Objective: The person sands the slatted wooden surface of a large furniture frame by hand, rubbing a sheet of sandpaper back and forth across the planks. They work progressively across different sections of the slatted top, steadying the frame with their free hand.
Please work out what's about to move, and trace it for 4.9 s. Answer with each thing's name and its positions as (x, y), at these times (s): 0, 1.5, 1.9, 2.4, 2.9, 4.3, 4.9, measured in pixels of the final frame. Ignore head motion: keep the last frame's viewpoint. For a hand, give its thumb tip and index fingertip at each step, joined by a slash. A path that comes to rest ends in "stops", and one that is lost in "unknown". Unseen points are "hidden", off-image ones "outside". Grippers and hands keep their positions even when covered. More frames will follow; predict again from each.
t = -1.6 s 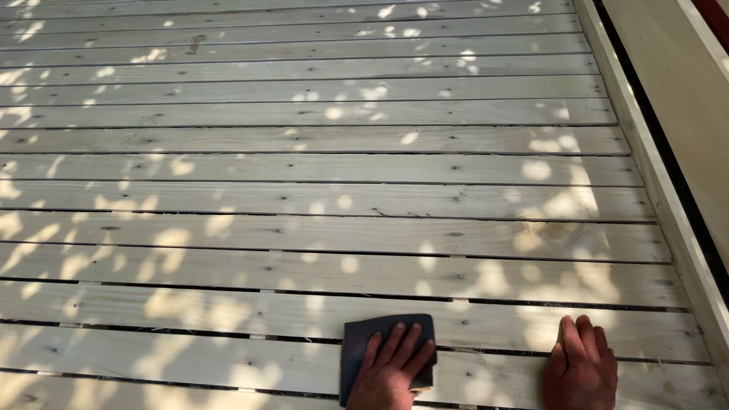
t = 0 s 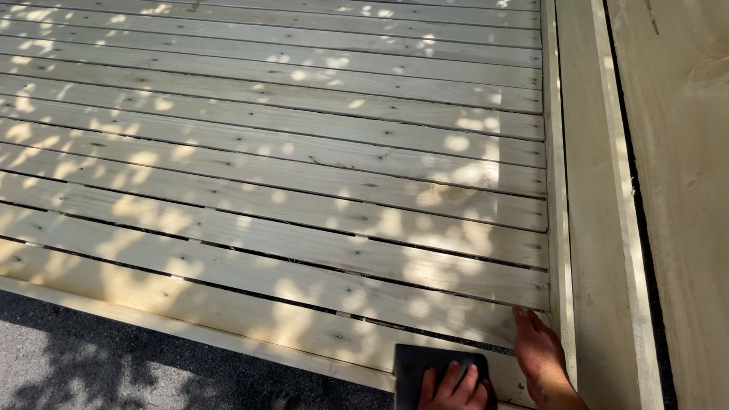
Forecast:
dark gray sandpaper sheet: (439, 380) (200, 318) (220, 315) (133, 299) (90, 261) (92, 223) (77, 207)
left hand: (464, 389)/(463, 355) (229, 340)/(239, 304) (245, 319)/(251, 296) (159, 286)/(156, 269) (132, 248)/(106, 224) (113, 223)/(97, 199) (110, 206)/(98, 180)
right hand: (518, 310)/(521, 306) (276, 248)/(288, 232) (264, 260)/(282, 233) (256, 245)/(275, 217) (191, 213)/(204, 185) (160, 185)/(189, 162) (166, 187)/(192, 166)

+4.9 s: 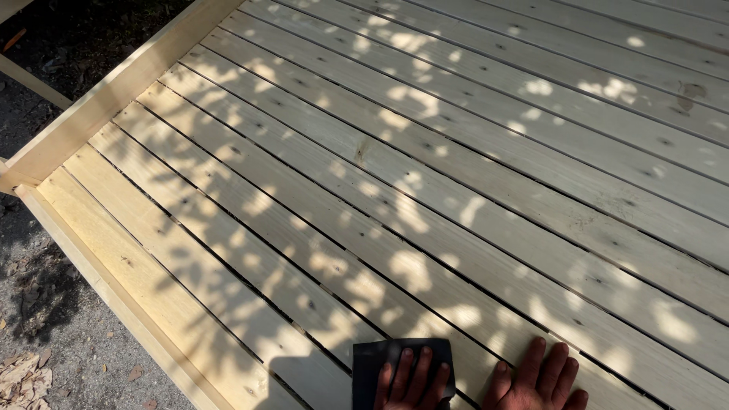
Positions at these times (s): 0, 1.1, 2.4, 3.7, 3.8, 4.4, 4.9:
dark gray sandpaper sheet: (401, 374) (354, 365) (244, 276) (141, 240) (152, 244) (225, 274) (191, 288)
left hand: (438, 382)/(442, 349) (389, 370)/(389, 329) (289, 284)/(276, 244) (195, 241)/(176, 208) (198, 243)/(179, 208) (270, 288)/(261, 249) (247, 288)/(227, 258)
right hand: (501, 361)/(544, 340) (492, 358)/(531, 339) (360, 251)/(383, 216) (325, 216)/(351, 181) (325, 216)/(351, 180) (335, 212)/(339, 183) (361, 264)/(366, 230)

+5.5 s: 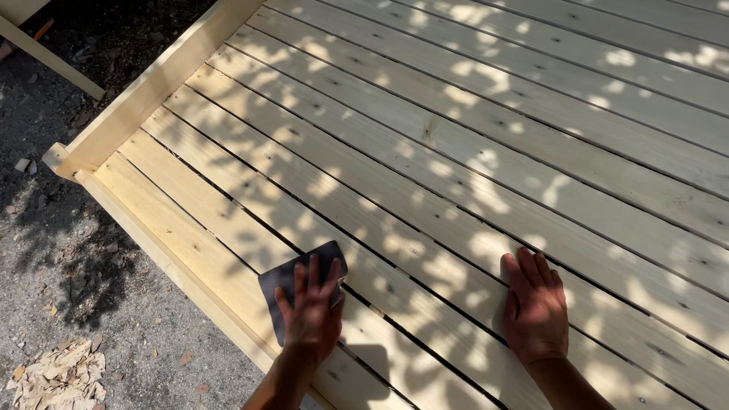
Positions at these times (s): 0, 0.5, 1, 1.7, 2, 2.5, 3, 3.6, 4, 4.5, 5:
dark gray sandpaper sheet: (302, 289) (395, 348) outside (427, 302) (476, 352) (392, 293) (344, 271) (347, 266) (292, 230) (325, 248) (365, 275)
left hand: (337, 301)/(334, 267) (431, 381)/(438, 337) outside (417, 344)/(437, 343) (474, 409)/(489, 405) (395, 348)/(400, 350) (348, 310)/(352, 312) (352, 312)/(354, 310) (295, 274)/(309, 266) (316, 290)/(337, 279) (363, 328)/(376, 313)
right hand: (513, 289)/(505, 258) (529, 302)/(520, 270) (536, 304)/(522, 280) (543, 315)/(533, 285) (527, 295)/(523, 275) (509, 289)/(512, 268) (502, 283)/(516, 265) (503, 285)/(521, 268) (506, 285)/(523, 268) (507, 286)/(520, 267) (509, 286)/(515, 264)

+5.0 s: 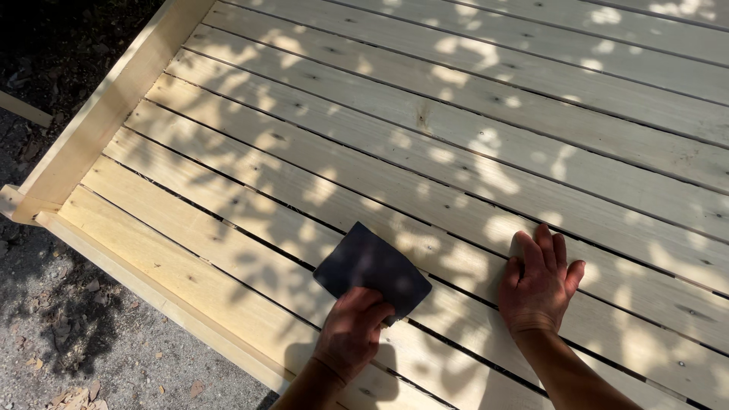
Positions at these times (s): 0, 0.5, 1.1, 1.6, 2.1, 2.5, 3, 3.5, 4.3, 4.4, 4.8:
dark gray sandpaper sheet: (371, 273) (391, 283) (311, 243) (316, 245) (314, 248) (193, 183) (238, 198) (319, 195) (282, 186) (332, 203) (285, 170)
left hand: (378, 327)/(389, 310) (398, 331)/(407, 323) (309, 283)/(321, 279) (316, 286)/(327, 278) (309, 288)/(320, 279) (202, 223)/(212, 214) (246, 230)/(256, 219) (317, 240)/(325, 239) (290, 220)/(302, 219) (336, 226)/(345, 223) (329, 193)/(320, 157)
right hand: (516, 261)/(519, 238) (524, 263)/(522, 239) (483, 261)/(489, 240) (439, 241)/(447, 217) (441, 245)/(449, 223) (442, 244)/(450, 223) (441, 243)/(451, 222) (435, 241)/(446, 218) (426, 237)/(438, 216) (426, 237)/(435, 212) (535, 236)/(558, 208)

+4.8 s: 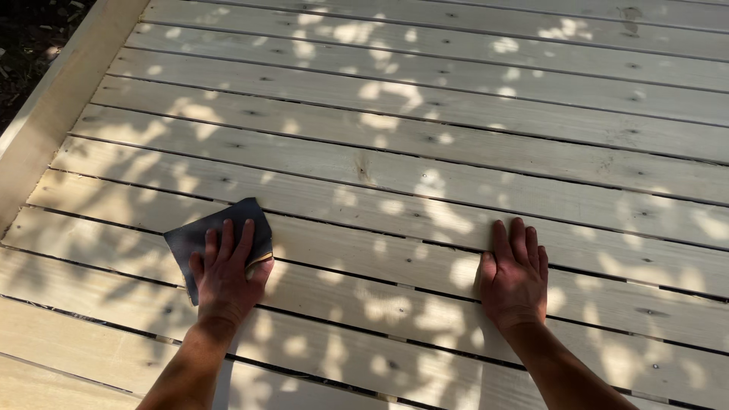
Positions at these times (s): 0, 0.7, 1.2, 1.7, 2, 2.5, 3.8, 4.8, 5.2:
dark gray sandpaper sheet: (220, 245) (305, 220) (376, 155) (411, 140) (451, 217) (435, 210) (384, 180) (462, 181) (466, 142)
left hand: (275, 258)/(257, 222) (347, 224)/(325, 195) (420, 167)/(410, 135) (449, 153)/(443, 121) (487, 237)/(494, 204) (468, 226)/(475, 185) (419, 200)/(418, 158) (497, 205)/(503, 167) (501, 157)/(501, 130)
right hand: (489, 256)/(502, 225) (508, 218)/(541, 187) (510, 190)/(537, 164) (515, 175)/(547, 156) (515, 179)/(549, 160) (512, 183)/(548, 163) (515, 184)/(548, 164) (511, 185)/(540, 161) (508, 187)/(535, 163)

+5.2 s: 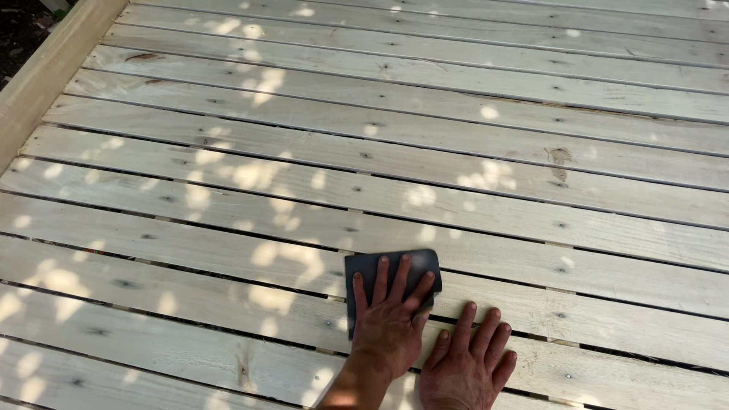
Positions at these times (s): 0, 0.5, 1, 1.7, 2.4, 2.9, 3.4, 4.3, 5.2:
dark gray sandpaper sheet: (391, 289) (384, 270) (389, 235) (448, 251) (427, 248) (513, 264) (331, 229) (256, 288) (242, 324)
left hand: (427, 313)/(429, 274) (413, 284)/(420, 254) (403, 277)/(420, 255) (453, 294)/(467, 293) (437, 281)/(454, 282) (522, 299)/(538, 302) (329, 262)/(349, 260) (300, 298)/(298, 257) (280, 344)/(285, 305)
right hand: (444, 329)/(473, 301) (442, 330)/(472, 303) (444, 334)/(474, 308) (446, 338)/(477, 313) (442, 340)/(473, 313) (434, 341)/(475, 318) (441, 336)/(477, 314) (442, 333)/(479, 310) (455, 325)/(491, 303)

